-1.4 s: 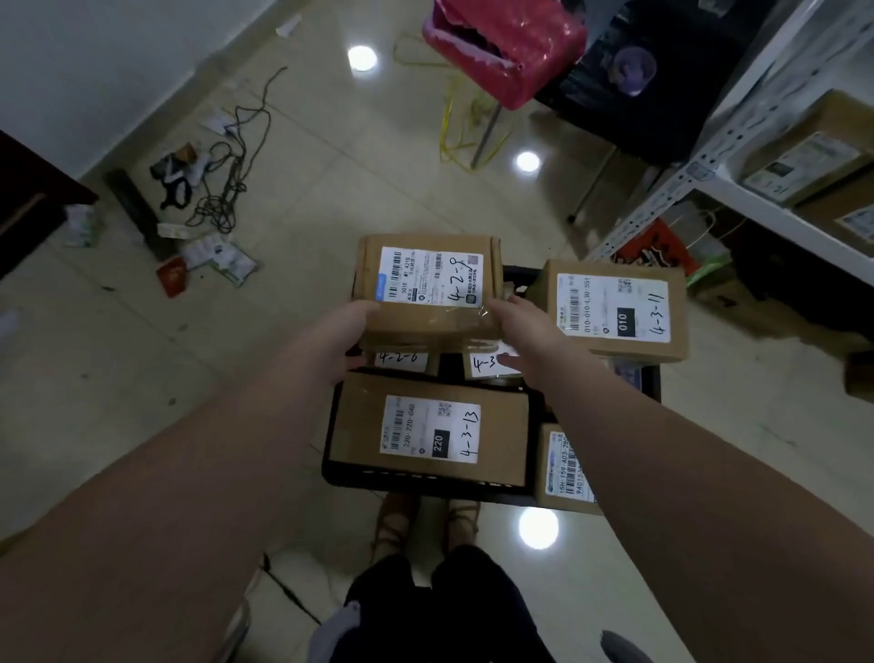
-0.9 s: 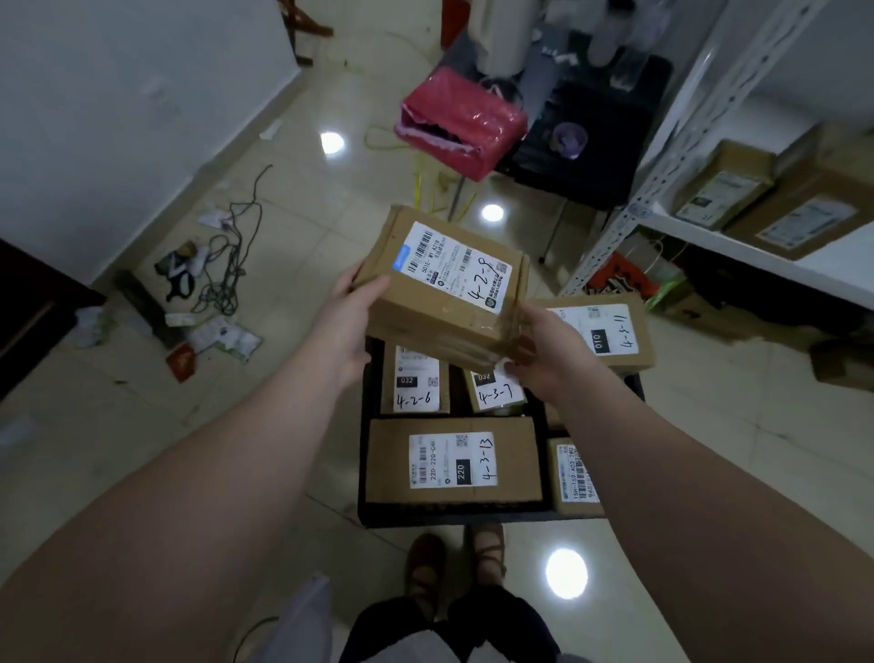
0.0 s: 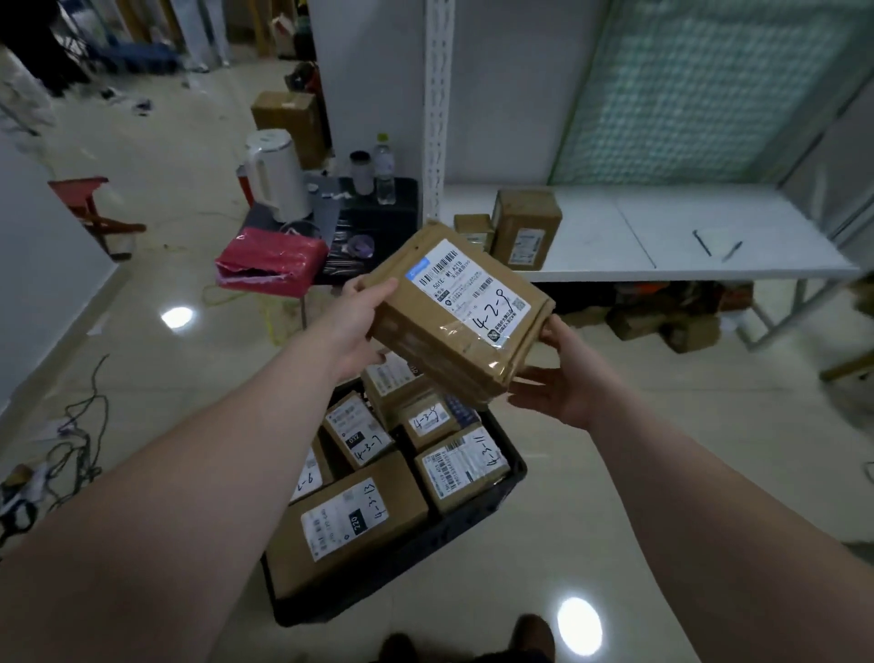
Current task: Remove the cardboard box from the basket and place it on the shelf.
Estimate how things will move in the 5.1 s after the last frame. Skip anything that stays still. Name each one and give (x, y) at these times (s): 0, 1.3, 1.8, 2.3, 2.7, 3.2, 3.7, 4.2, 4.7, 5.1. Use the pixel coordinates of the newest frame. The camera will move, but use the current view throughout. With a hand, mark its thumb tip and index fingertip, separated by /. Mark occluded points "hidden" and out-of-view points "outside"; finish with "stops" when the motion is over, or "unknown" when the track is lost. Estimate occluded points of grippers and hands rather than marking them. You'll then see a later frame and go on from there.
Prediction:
cardboard box marked 4-2-9: (459, 309) (739, 153) outside outside outside outside outside outside outside outside
left hand: (400, 283)/(384, 279) (775, 60)/(773, 78) outside outside outside outside outside outside outside outside
right hand: (534, 311)/(516, 336) outside/(868, 149) outside outside outside outside outside outside outside outside

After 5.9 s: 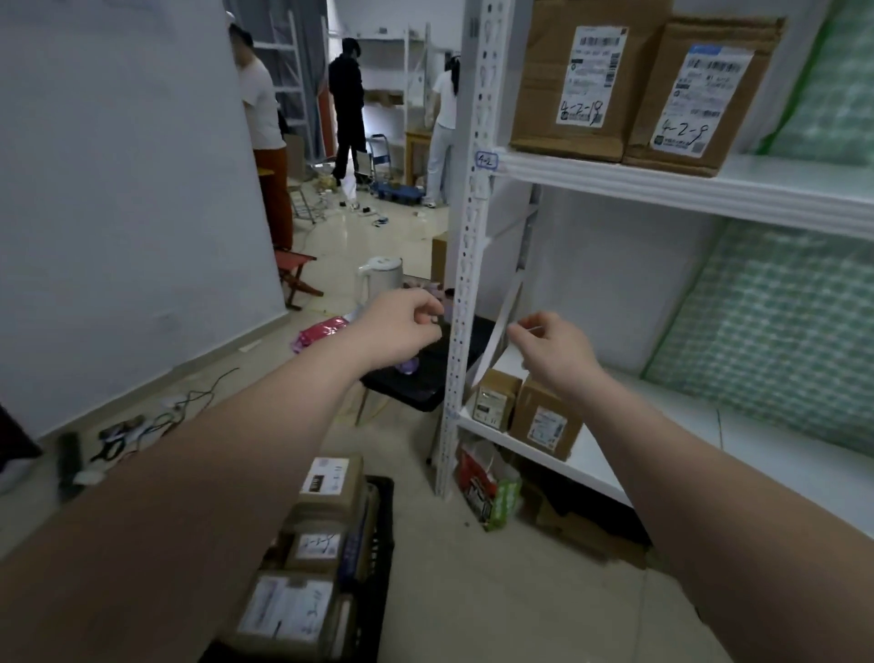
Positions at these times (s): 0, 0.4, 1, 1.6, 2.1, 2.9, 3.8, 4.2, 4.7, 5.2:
small cardboard box marked 010, 4-3-11: (325, 487) (325, 487) (325, 487) (325, 487) (321, 486) (334, 402) (315, 334) (356, 343) (481, 384) (628, 327)
left hand: (439, 326)/(447, 313) (144, 470)/(168, 444) (99, 559)/(131, 542) (228, 477)/(240, 467) (271, 497)/(284, 483) (277, 357)/(289, 352) (238, 272)/(253, 265) (282, 271)/(320, 279) (414, 292)/(434, 248) (569, 231)/(597, 258)
right hand: (508, 319)/(514, 323) (263, 446)/(287, 443) (249, 536)/(265, 533) (320, 463)/(326, 475) (336, 481)/(342, 494) (349, 406)/(338, 411) (294, 351)/(280, 359) (314, 347)/(305, 366) (489, 385)/(427, 421) (758, 331)/(623, 379)

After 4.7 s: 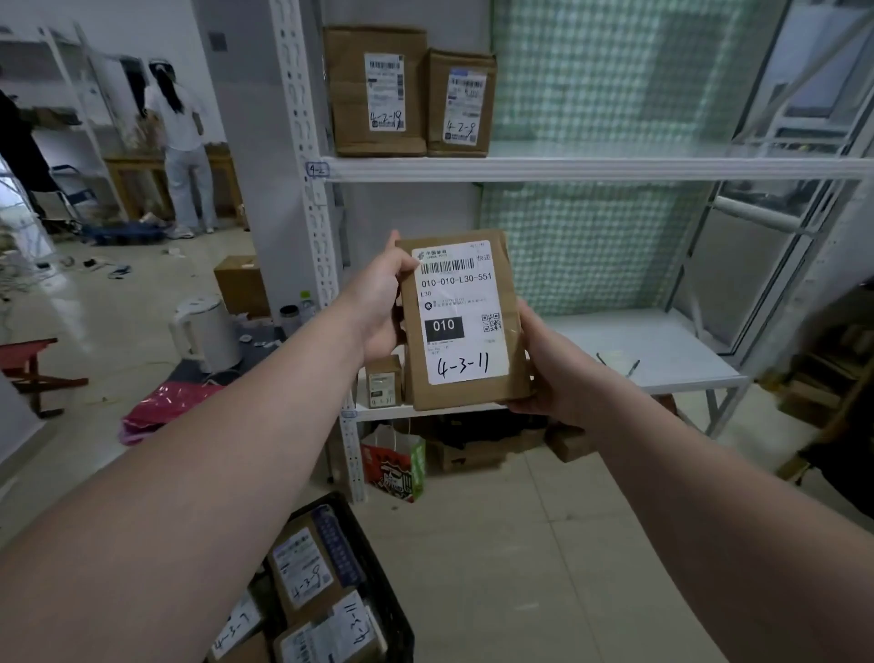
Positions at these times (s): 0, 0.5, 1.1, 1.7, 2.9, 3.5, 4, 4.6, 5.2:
small cardboard box marked 010, 4-3-11: (460, 320) (550, 240) (533, 262) (509, 318) (491, 373) (479, 372) stops
left hand: (418, 263)/(396, 234) (515, 192)/(533, 203) (506, 203)/(520, 225) (478, 280)/(490, 293) (483, 387)/(475, 375) (477, 425)/(470, 399) (470, 426)/(462, 400) (464, 430)/(460, 414) (467, 392)/(462, 388)
right hand: (508, 293)/(472, 338) (612, 216)/(563, 263) (568, 234)/(537, 271) (517, 301)/(512, 323) (494, 395)/(496, 379) (483, 396)/(488, 383) (482, 393)/(482, 384) (493, 397)/(498, 386) (501, 390)/(495, 385)

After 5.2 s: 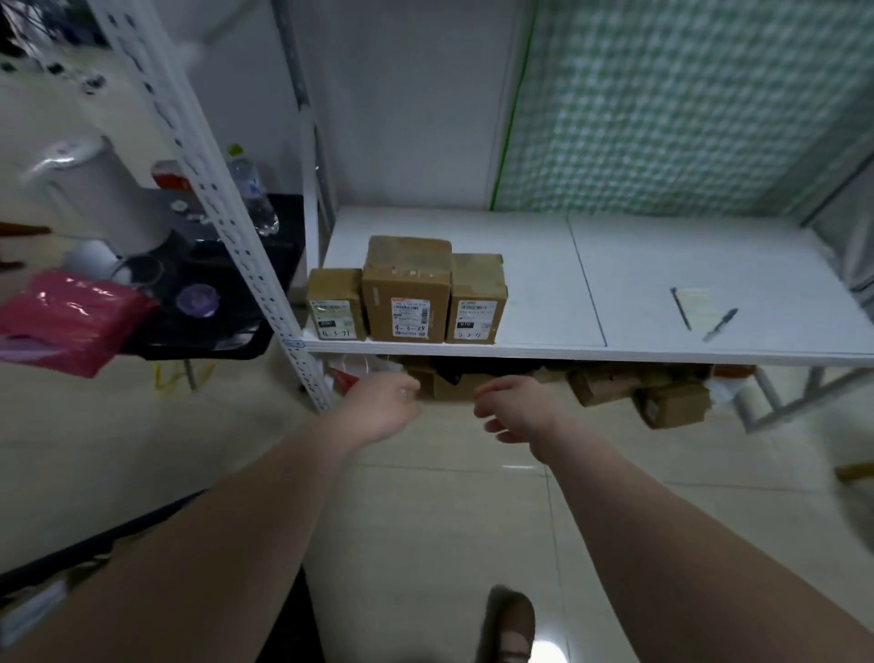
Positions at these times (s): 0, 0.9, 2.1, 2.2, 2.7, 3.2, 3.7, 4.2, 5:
long cardboard box marked 4-3-13: hidden outside outside outside outside outside (59, 593) (432, 516) outside
left hand: (421, 402)/(421, 382) outside outside outside outside outside unknown
right hand: (484, 411)/(471, 405) outside outside outside outside outside outside unknown

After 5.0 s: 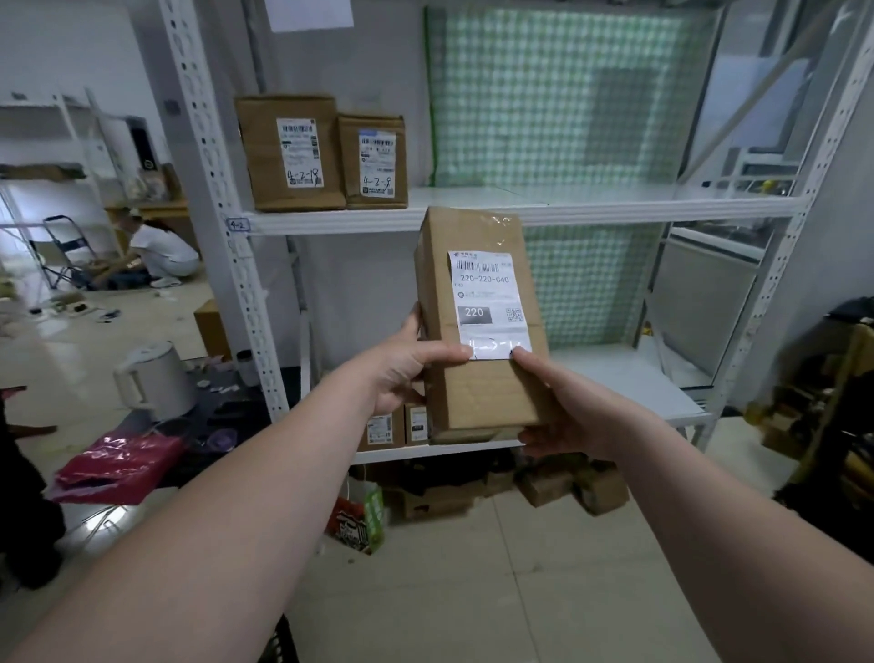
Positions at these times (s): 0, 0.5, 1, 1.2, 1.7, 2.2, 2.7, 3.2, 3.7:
long cardboard box marked 4-3-13: (483, 323) (476, 314) (482, 345) (488, 351) (486, 360) (474, 392) (470, 399) (463, 394) (461, 393)
left hand: (475, 358)/(444, 305) (457, 359)/(441, 303) (463, 359)/(450, 329) (472, 353)/(462, 335) (480, 364)/(463, 356) (469, 405)/(459, 397) (464, 441)/(459, 443) stops
right hand: (508, 354)/(503, 383) (488, 346)/(494, 339) (484, 372)/(490, 358) (494, 371)/(496, 360) (495, 374)/(495, 366) (482, 407)/(482, 400) (477, 427)/(478, 421) (469, 428)/(470, 424) (467, 428)/(468, 425)

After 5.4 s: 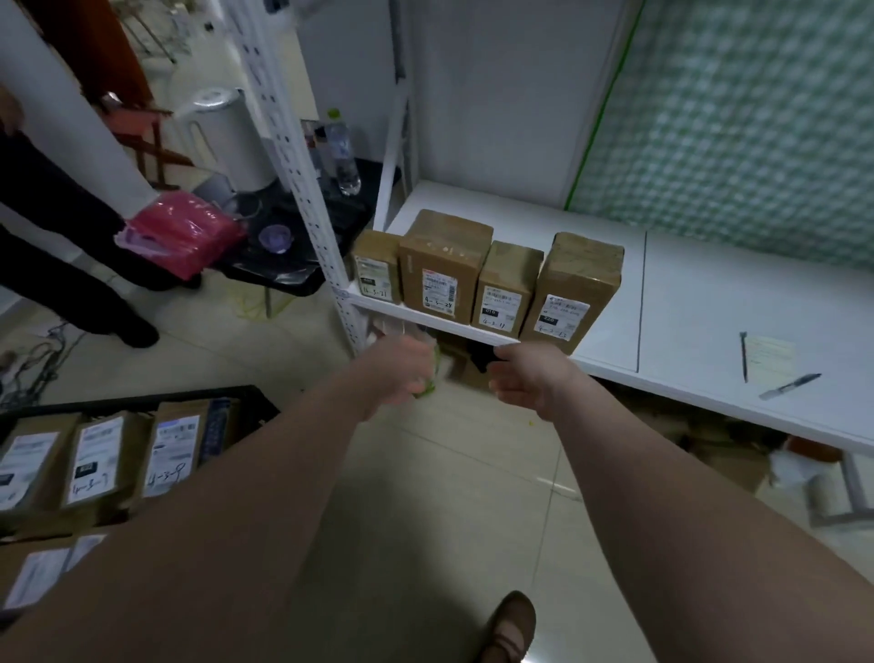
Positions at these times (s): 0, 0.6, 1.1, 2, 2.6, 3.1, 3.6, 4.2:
small cardboard box marked 4-2-6: (27, 468) (27, 468) (27, 468) (27, 468) (28, 458) outside (17, 473) outside
left hand: (427, 364)/(436, 357) outside outside outside (50, 492)/(13, 444) outside outside/(10, 466) outside
right hand: (497, 352)/(493, 356) outside outside (23, 552)/(46, 532) (43, 596)/(76, 518) outside/(65, 461) outside/(66, 465) (54, 497)/(83, 506)

